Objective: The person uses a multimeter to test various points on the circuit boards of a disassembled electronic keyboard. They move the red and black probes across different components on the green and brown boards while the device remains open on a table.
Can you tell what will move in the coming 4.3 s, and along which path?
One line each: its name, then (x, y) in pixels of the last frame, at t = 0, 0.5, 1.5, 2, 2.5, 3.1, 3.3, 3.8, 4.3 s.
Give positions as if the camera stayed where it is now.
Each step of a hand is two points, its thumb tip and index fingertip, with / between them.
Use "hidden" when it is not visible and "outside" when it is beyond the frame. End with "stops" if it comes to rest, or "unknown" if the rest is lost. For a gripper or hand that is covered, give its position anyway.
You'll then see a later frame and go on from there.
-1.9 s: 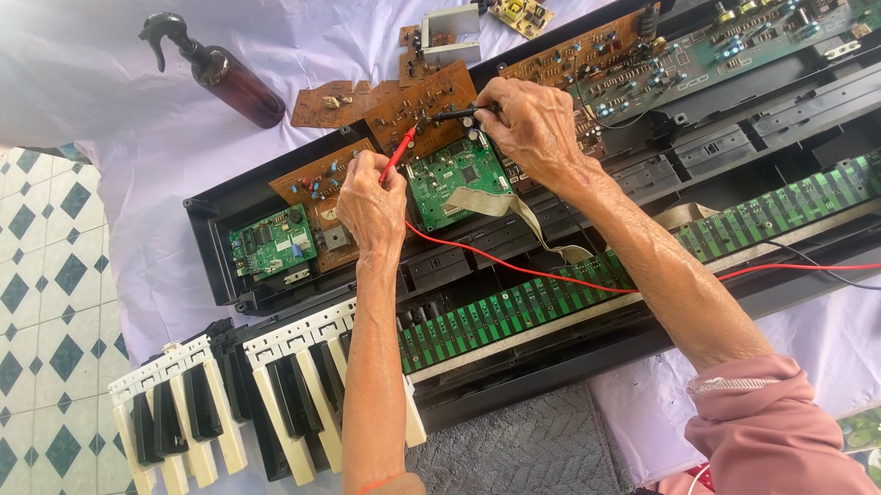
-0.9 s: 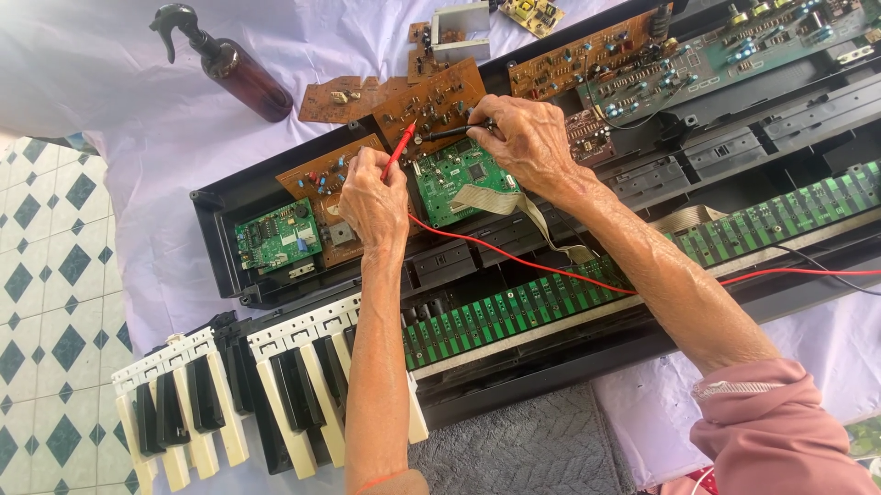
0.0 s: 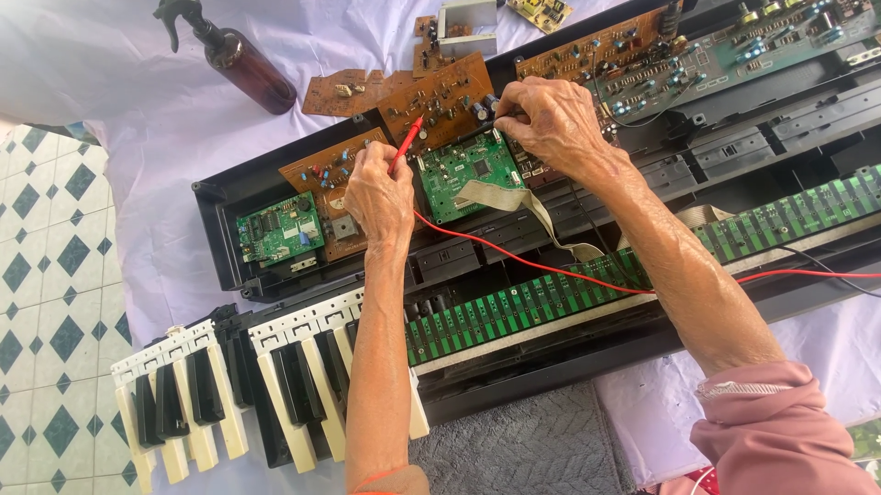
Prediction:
black multimeter probe: (480, 129) (471, 138) (476, 142) (484, 136) (481, 147) (487, 143) (493, 139) stops
right hand: (497, 120)/(503, 114) (490, 133)/(494, 131) (495, 137)/(500, 129) (507, 124)/(513, 122) (505, 141)/(506, 136) (512, 140)/(512, 133) (516, 132)/(517, 128) (519, 140)/(520, 135) (519, 141)/(520, 133)

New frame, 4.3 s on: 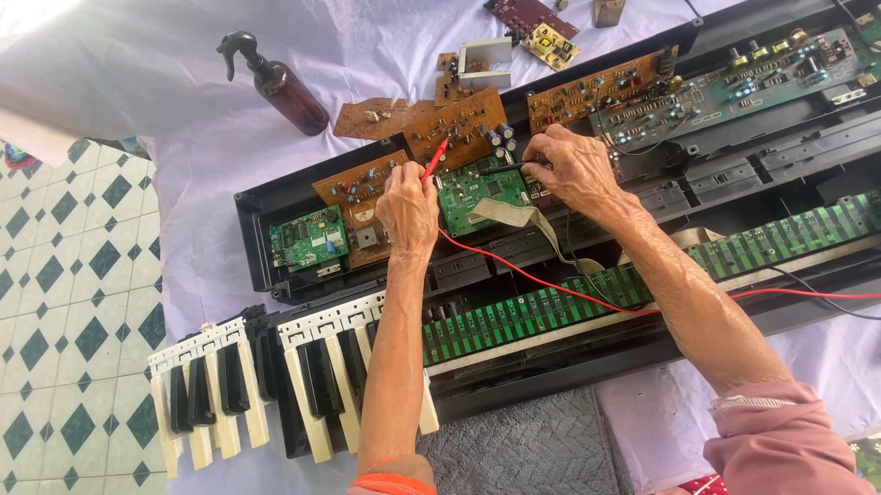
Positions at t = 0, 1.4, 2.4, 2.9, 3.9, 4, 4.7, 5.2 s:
red multimeter probe: (434, 161) (433, 164) (431, 160) (443, 158) (451, 171) stops
black multimeter probe: (508, 168) (515, 140) (528, 129) (544, 129) (515, 131) (510, 131) (503, 137) (486, 126)
left hand: (428, 180)/(423, 179) (427, 179)/(424, 177) (423, 177)/(419, 179) (425, 176)/(425, 178) (438, 182)/(438, 185) (438, 183)/(438, 185) (438, 187)/(437, 186) (445, 187)/(437, 182)
right hand: (528, 165)/(529, 159) (531, 142)/(535, 139) (546, 135)/(554, 128) (563, 130)/(567, 121) (535, 133)/(543, 123) (527, 133)/(536, 123) (520, 141)/(527, 132) (505, 131)/(512, 121)

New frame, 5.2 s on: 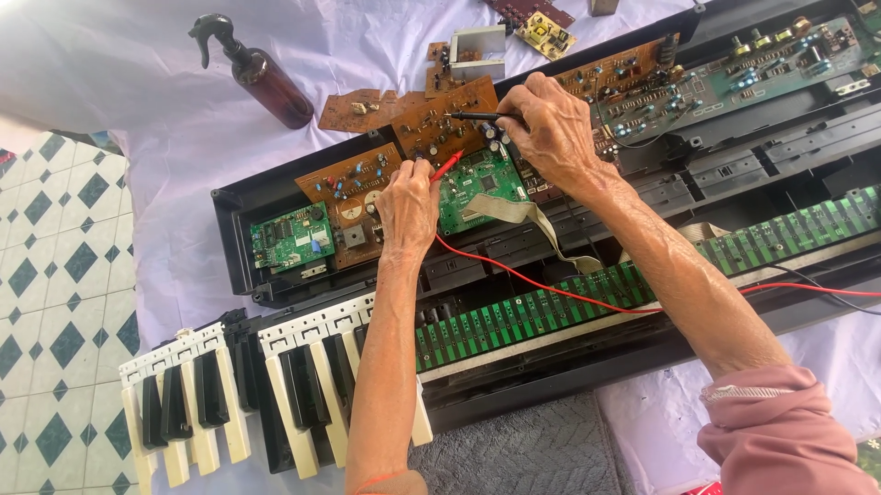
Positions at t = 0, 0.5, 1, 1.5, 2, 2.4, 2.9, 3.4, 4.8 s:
black multimeter probe: (482, 115) (474, 118) (472, 118) (481, 138) (494, 141) (497, 140) (508, 119) (514, 111) (489, 121)
right hand: (502, 121)/(510, 110) (494, 123)/(503, 114) (489, 124)/(497, 113) (503, 140)/(510, 131) (515, 146)/(517, 137) (520, 141)/(522, 135) (529, 122)/(533, 120) (534, 117)/(536, 111) (513, 129)/(515, 121)

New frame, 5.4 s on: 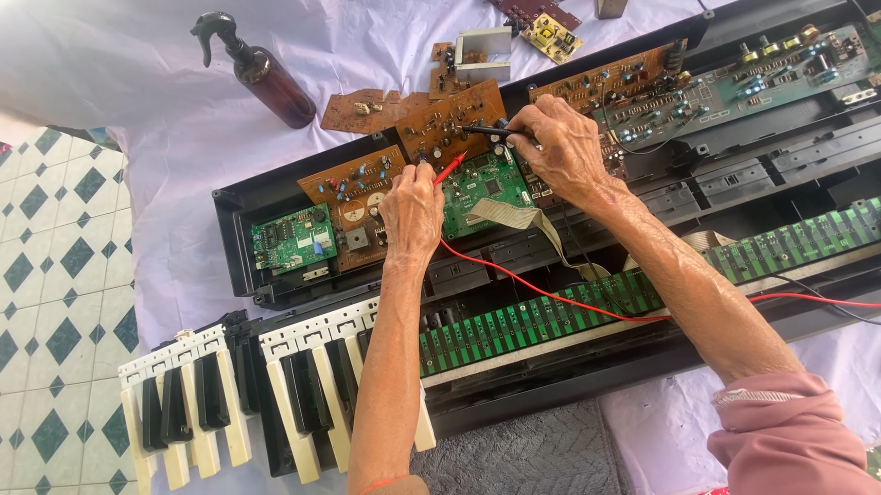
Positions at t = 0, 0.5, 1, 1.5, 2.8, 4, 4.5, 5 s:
black multimeter probe: (493, 131) (477, 126) (500, 130) (506, 157) (544, 151) (545, 148) (547, 148) (525, 161)
right hand: (515, 137)/(517, 130) (495, 130)/(502, 121) (521, 134)/(527, 122) (530, 154)/(531, 150) (560, 143)/(564, 139) (564, 141)/(566, 140) (566, 141)/(566, 140) (547, 155)/(548, 153)

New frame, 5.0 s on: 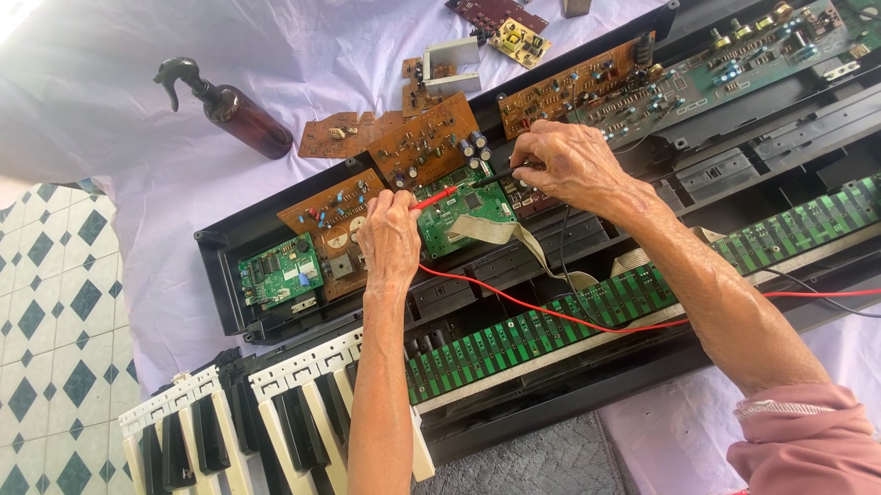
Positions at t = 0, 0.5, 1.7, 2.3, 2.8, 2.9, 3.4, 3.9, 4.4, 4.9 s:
black multimeter probe: (497, 176) (492, 177) (486, 185) (484, 181) (482, 182) (484, 179) (488, 192) (475, 194) stops
right hand: (519, 168)/(519, 166) (515, 170)/(515, 168) (507, 180)/(510, 178) (509, 175)/(509, 174) (504, 178)/(505, 176) (505, 175)/(507, 174) (508, 181)/(509, 178) (495, 189)/(497, 185) stops

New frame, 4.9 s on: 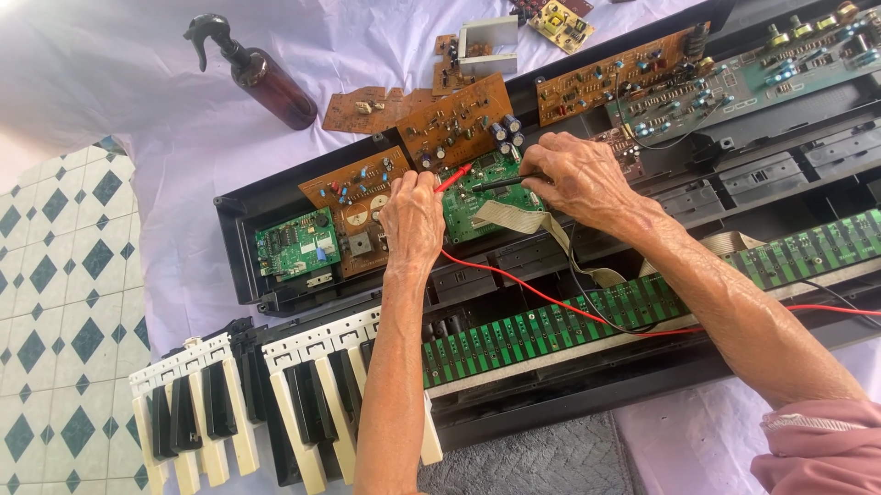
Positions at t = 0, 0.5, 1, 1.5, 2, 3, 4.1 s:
black multimeter probe: (504, 182) (503, 190) (503, 189) (507, 178) (502, 176) (513, 168) (519, 165)
right hand: (526, 180)/(530, 174) (528, 190)/(533, 185) (529, 190)/(533, 185) (526, 181)/(530, 178) (532, 177)/(528, 171) (537, 170)/(536, 164) (539, 163)/(543, 160)

